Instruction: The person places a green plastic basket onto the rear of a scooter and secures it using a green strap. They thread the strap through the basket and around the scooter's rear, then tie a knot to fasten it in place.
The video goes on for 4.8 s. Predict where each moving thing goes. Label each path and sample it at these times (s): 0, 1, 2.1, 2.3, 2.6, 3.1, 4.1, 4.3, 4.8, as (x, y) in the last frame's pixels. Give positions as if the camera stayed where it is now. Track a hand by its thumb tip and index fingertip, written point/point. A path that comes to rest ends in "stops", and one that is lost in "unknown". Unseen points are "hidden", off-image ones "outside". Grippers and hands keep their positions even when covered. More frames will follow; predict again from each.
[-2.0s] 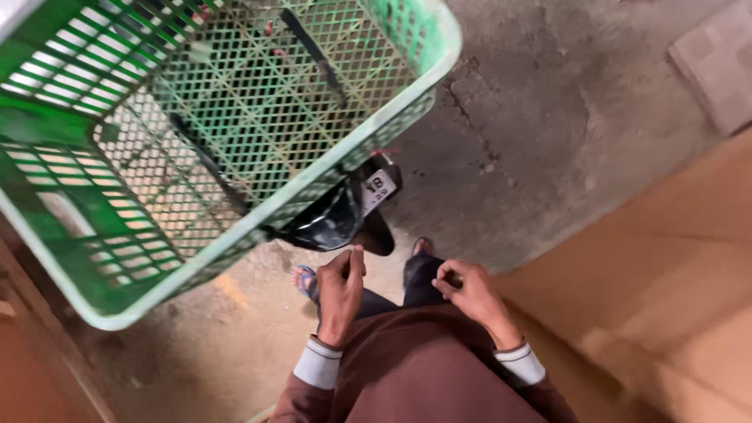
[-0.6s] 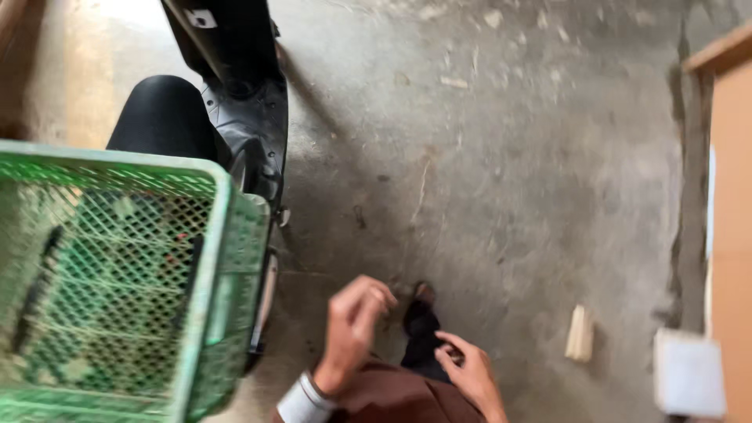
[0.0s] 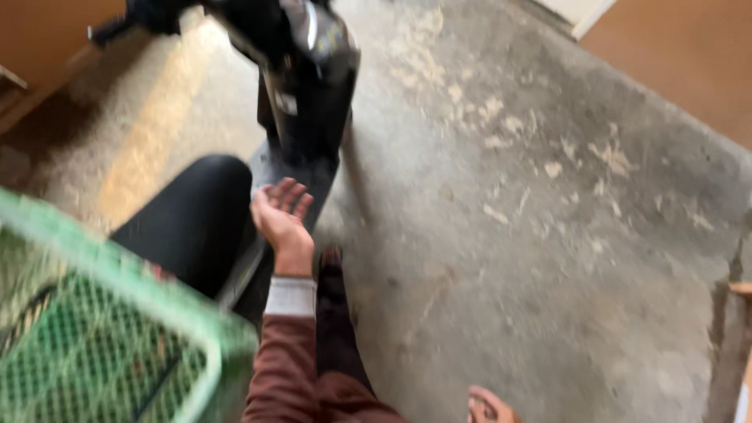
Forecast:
green plastic strap: hidden (229, 109) (342, 383) outside outside outside outside outside outside
left hand: (254, 189)/(268, 184) (224, 105)/(230, 107) outside outside outside outside outside outside outside

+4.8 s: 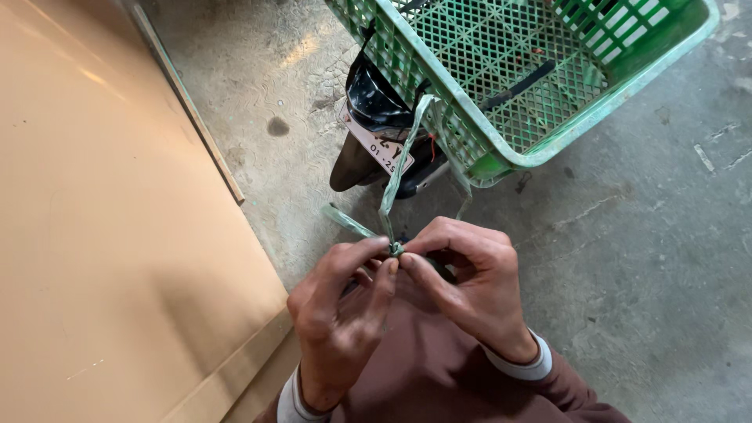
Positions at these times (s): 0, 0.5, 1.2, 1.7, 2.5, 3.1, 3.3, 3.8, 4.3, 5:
green plastic strap: (388, 211) (388, 237) (508, 217) (645, 289) (659, 259) outside outside outside outside outside
left hand: (390, 261)/(380, 241) (382, 258)/(372, 234) (475, 246)/(487, 228) (605, 297)/(634, 287) (685, 212)/(734, 214) outside outside outside outside outside
right hand: (407, 256)/(410, 252) (407, 258)/(409, 242) (491, 256)/(513, 238) (598, 309)/(614, 304) (664, 274)/(643, 265) outside outside outside outside outside

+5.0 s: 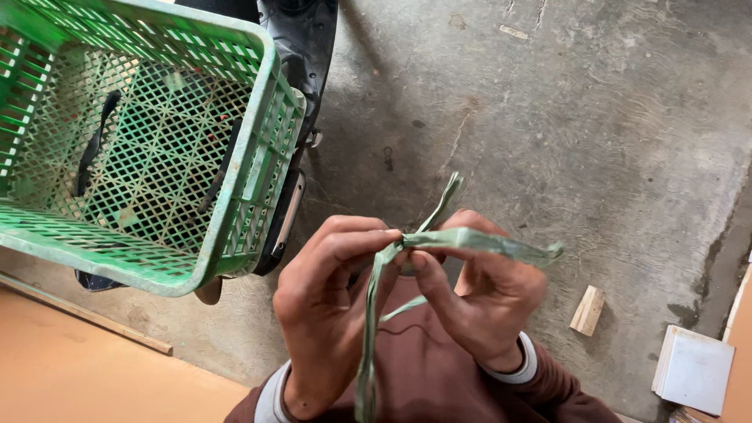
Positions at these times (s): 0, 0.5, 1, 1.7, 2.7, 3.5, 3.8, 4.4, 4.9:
green plastic strap: (407, 241) (410, 250) (403, 257) (387, 233) (388, 255) (408, 254) (408, 264) (414, 278) (387, 254)
left hand: (404, 260)/(393, 231) (393, 261)/(391, 238) (393, 271)/(388, 255) (378, 257)/(380, 234) (380, 267)/(374, 258) (393, 267)/(386, 242) (390, 276)/(390, 250) (391, 298)/(388, 252) (374, 273)/(385, 252)
right hand: (414, 256)/(423, 237) (412, 258)/(415, 247) (405, 268)/(413, 255) (395, 241)/(402, 224) (398, 267)/(409, 255) (407, 252)/(416, 256) (407, 271)/(416, 259) (396, 291)/(427, 265) (382, 266)/(407, 240)

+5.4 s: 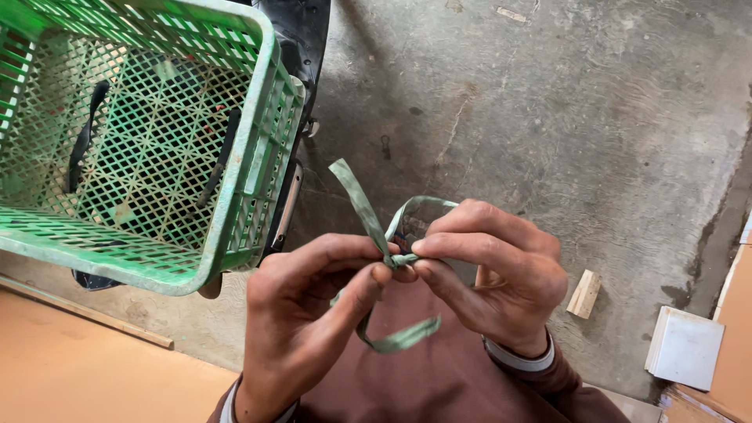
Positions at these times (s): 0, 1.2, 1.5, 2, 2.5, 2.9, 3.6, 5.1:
green plastic strap: (394, 258) (415, 264) (418, 255) (435, 228) (427, 226) (428, 213) (397, 254) (409, 252)
left hand: (381, 272)/(390, 253) (402, 285)/(395, 260) (406, 283)/(403, 261) (373, 288)/(372, 286) (392, 287)/(390, 263) (410, 285)/(398, 253) (398, 281)/(392, 265) (386, 261)/(383, 252)
right hand: (409, 266)/(426, 240) (424, 272)/(426, 268) (425, 271)/(417, 272) (415, 251)/(430, 242) (412, 265)/(416, 252) (415, 274)/(404, 265) (410, 259)/(405, 255) (418, 264)/(413, 261)

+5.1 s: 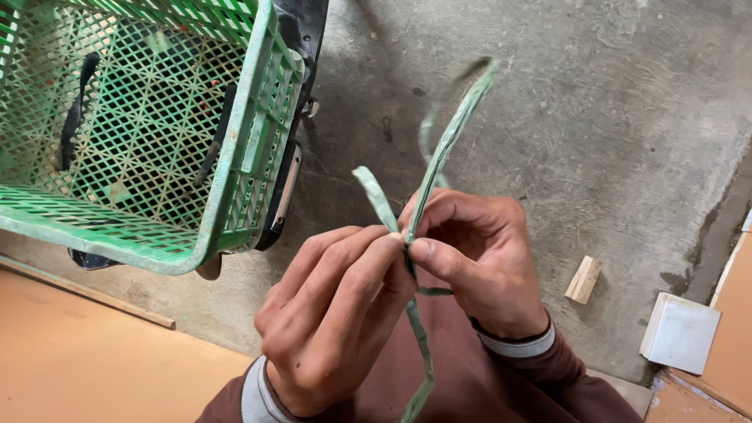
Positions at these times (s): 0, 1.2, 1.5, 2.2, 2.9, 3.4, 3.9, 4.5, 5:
green plastic strap: (410, 233) (393, 236) (406, 233) (388, 229) (374, 215) (376, 192) (388, 187) (386, 198) (404, 203)
left hand: (386, 241)/(383, 231) (381, 246)/(376, 232) (390, 247)/(382, 231) (375, 239)/(363, 226) (373, 240)/(369, 238) (388, 232)/(378, 232) (414, 230)/(387, 223) (389, 228)/(389, 228) (394, 237)/(385, 226)
right hand: (419, 246)/(414, 243) (404, 250)/(402, 245) (417, 242)/(416, 242) (394, 251)/(414, 236) (383, 253)/(390, 231) (381, 234)/(397, 214) (403, 230)/(407, 210) (397, 234)/(407, 216) (399, 221)/(420, 209)

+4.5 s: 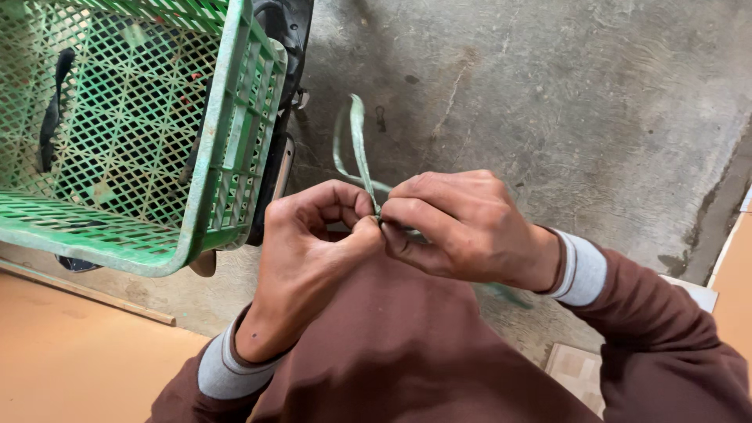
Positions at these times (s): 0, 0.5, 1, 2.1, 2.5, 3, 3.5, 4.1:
green plastic strap: (370, 192) (387, 197) (393, 208) (403, 191) (418, 192) (387, 206) (415, 188) (444, 226)
left hand: (375, 222)/(375, 222) (378, 232)/(367, 222) (395, 242)/(386, 232) (410, 261)/(395, 255) (423, 280)/(414, 275) (416, 261)/(400, 264) (433, 277)/(416, 263) (420, 299)/(412, 288)
right hand: (382, 229)/(391, 210) (384, 216)/(404, 203) (389, 236)/(405, 223) (403, 273)/(423, 240) (424, 290)/(430, 259) (414, 273)/(434, 248) (426, 270)/(440, 250) (460, 278)/(481, 263)

